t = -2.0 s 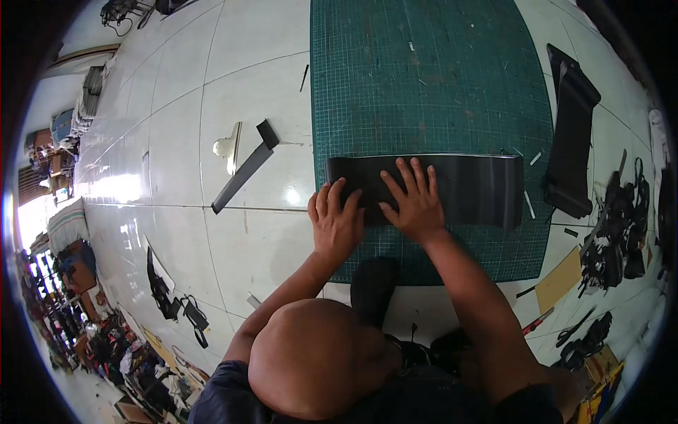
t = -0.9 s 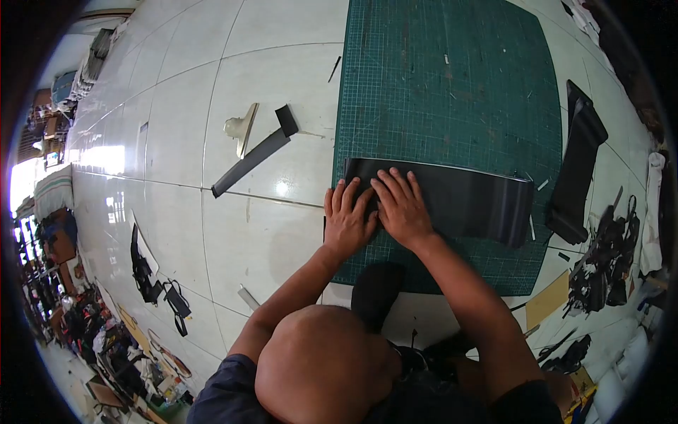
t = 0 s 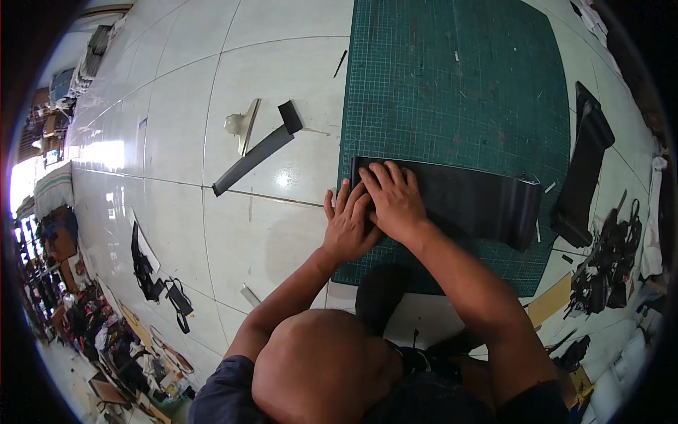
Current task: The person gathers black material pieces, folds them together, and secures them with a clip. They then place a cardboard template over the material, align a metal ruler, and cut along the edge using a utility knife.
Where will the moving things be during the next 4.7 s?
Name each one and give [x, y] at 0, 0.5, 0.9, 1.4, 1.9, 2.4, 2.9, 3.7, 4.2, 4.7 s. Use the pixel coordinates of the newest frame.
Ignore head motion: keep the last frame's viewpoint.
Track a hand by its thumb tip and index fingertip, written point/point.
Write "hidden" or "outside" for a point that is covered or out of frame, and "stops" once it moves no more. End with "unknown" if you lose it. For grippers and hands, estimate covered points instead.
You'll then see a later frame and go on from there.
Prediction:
large metal bulldog clip: [243, 126] [240, 118] [221, 108] [239, 120] [341, 112] [361, 121] [372, 125] [347, 138] [357, 159] [357, 172]
left hand: [378, 227]/[371, 195] [240, 119]/[221, 108] [218, 110]/[201, 107] [231, 118]/[223, 117] [324, 112]/[324, 110] [343, 115]/[341, 114] [356, 116]/[347, 114] [329, 131]/[325, 134] [340, 150]/[337, 150] [340, 165]/[334, 164]

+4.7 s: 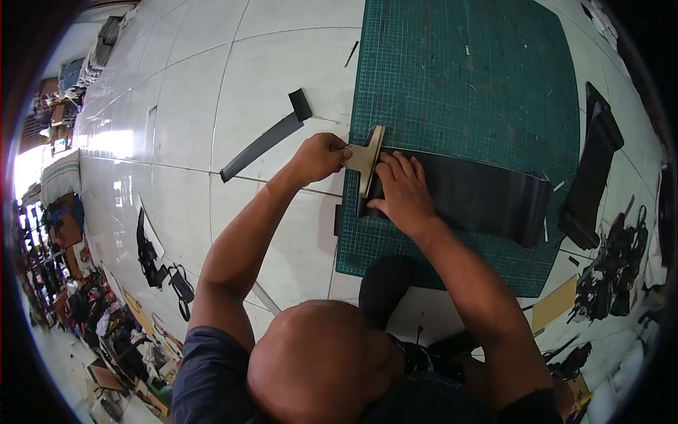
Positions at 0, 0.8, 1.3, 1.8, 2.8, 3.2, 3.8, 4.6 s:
large metal bulldog clip: [366, 160] [366, 159] [372, 151] [363, 151] [324, 137] stops
folded stack of black material: [456, 193] [456, 192] [457, 189] [457, 190] [426, 181] [423, 183] [418, 168] [406, 171]
left hand: [349, 152]/[343, 152] [349, 149]/[344, 151] [357, 147]/[347, 145] [347, 145]/[339, 134] [451, 200]/[462, 169] [486, 226]/[500, 186] [492, 221]/[508, 185] [452, 246]/[472, 194]
right hand: [374, 203]/[378, 166] [374, 203]/[380, 166] [374, 202]/[378, 170] [371, 203]/[378, 169] [492, 205]/[509, 184] [514, 225]/[528, 197] [548, 345]/[558, 335] [568, 306]/[580, 297]

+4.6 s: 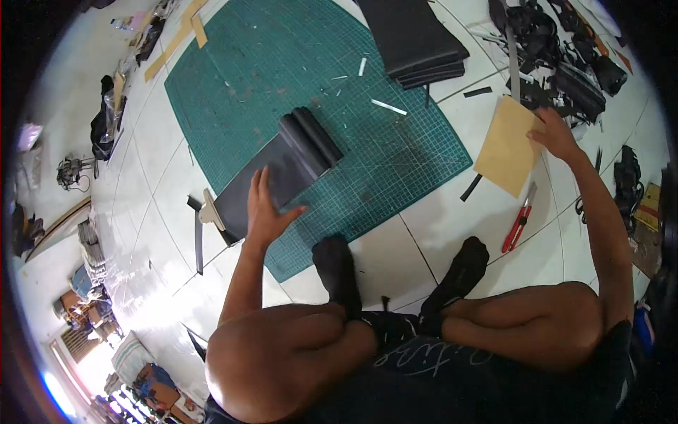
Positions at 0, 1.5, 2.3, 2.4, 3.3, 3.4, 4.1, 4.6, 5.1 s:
tan cardboard template: [510, 145] [293, 160] [302, 159] [301, 160] [309, 166] [309, 167] [314, 162] [305, 161] [287, 156]
left hand: [301, 208]/[266, 168] [261, 181]/[248, 175] [267, 182]/[255, 175] [268, 182]/[256, 175] [266, 182]/[253, 170] [266, 182]/[253, 169] [265, 184]/[252, 168] [274, 174]/[251, 152] [328, 171]/[309, 127]
right hand: [530, 136]/[534, 113] [312, 151]/[314, 133] [319, 149]/[310, 123] [318, 150]/[307, 122] [319, 149]/[308, 122] [319, 149]/[309, 121] [320, 149]/[309, 122] [321, 148]/[311, 122] [323, 148]/[314, 122]

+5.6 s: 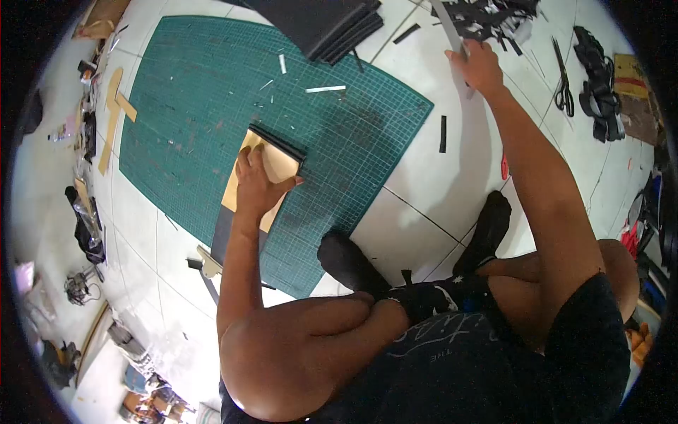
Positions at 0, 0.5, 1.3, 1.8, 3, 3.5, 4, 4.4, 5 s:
long metal ruler: [449, 30] [451, 31] [360, 45] [266, 130] [265, 145] stops
left hand: [293, 178]/[260, 145] [291, 161]/[256, 136] [288, 163]/[250, 139] stops
right hand: [451, 52]/[468, 43] [458, 44]/[463, 44] [392, 118]/[401, 119] [346, 193]/[354, 183] [355, 201]/[355, 190] stops

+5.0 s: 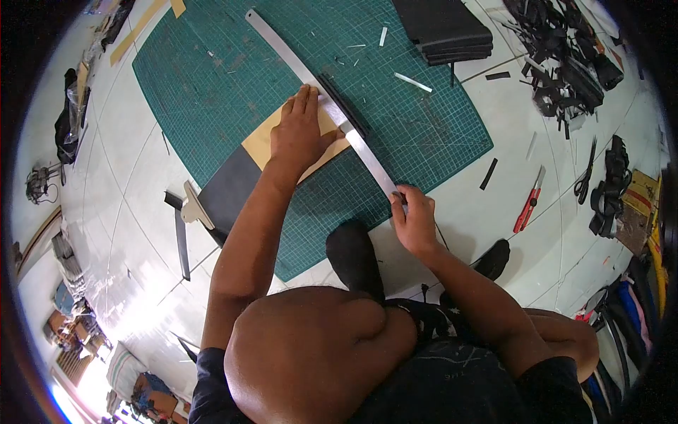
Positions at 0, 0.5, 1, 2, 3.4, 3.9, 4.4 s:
red utility knife: [529, 202] [529, 202] [529, 202] [358, 95] [388, 168] [346, 106] [321, 86]
right hand: [393, 198]/[399, 189] [392, 199]/[399, 189] [422, 183]/[437, 169] [369, 123]/[375, 111] [401, 202]/[407, 183] [364, 140]/[372, 125] [339, 119]/[346, 103]

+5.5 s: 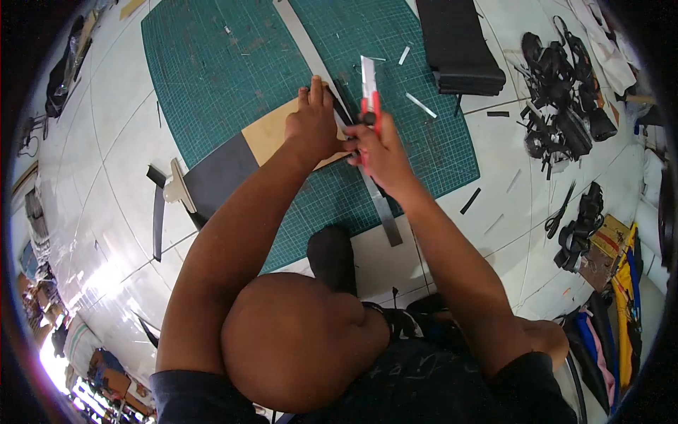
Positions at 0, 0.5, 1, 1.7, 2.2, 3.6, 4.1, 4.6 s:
red utility knife: [370, 109] [421, 106] [344, 100] [390, 185] [365, 108] [387, 183] [352, 104] [347, 103]
black and silver offcut strips: [342, 111] [372, 117] [405, 121] stops
left hand: [351, 150]/[321, 84] [349, 151]/[322, 84] [340, 137]/[321, 83] [352, 149]/[322, 83] [347, 148]/[321, 84] unknown
right hand: [357, 125]/[359, 120] [406, 130]/[413, 125] [348, 127]/[358, 115] [399, 212]/[407, 202] [354, 118]/[353, 116] [391, 210]/[399, 195] [360, 137]/[368, 128] [357, 132]/[364, 121]

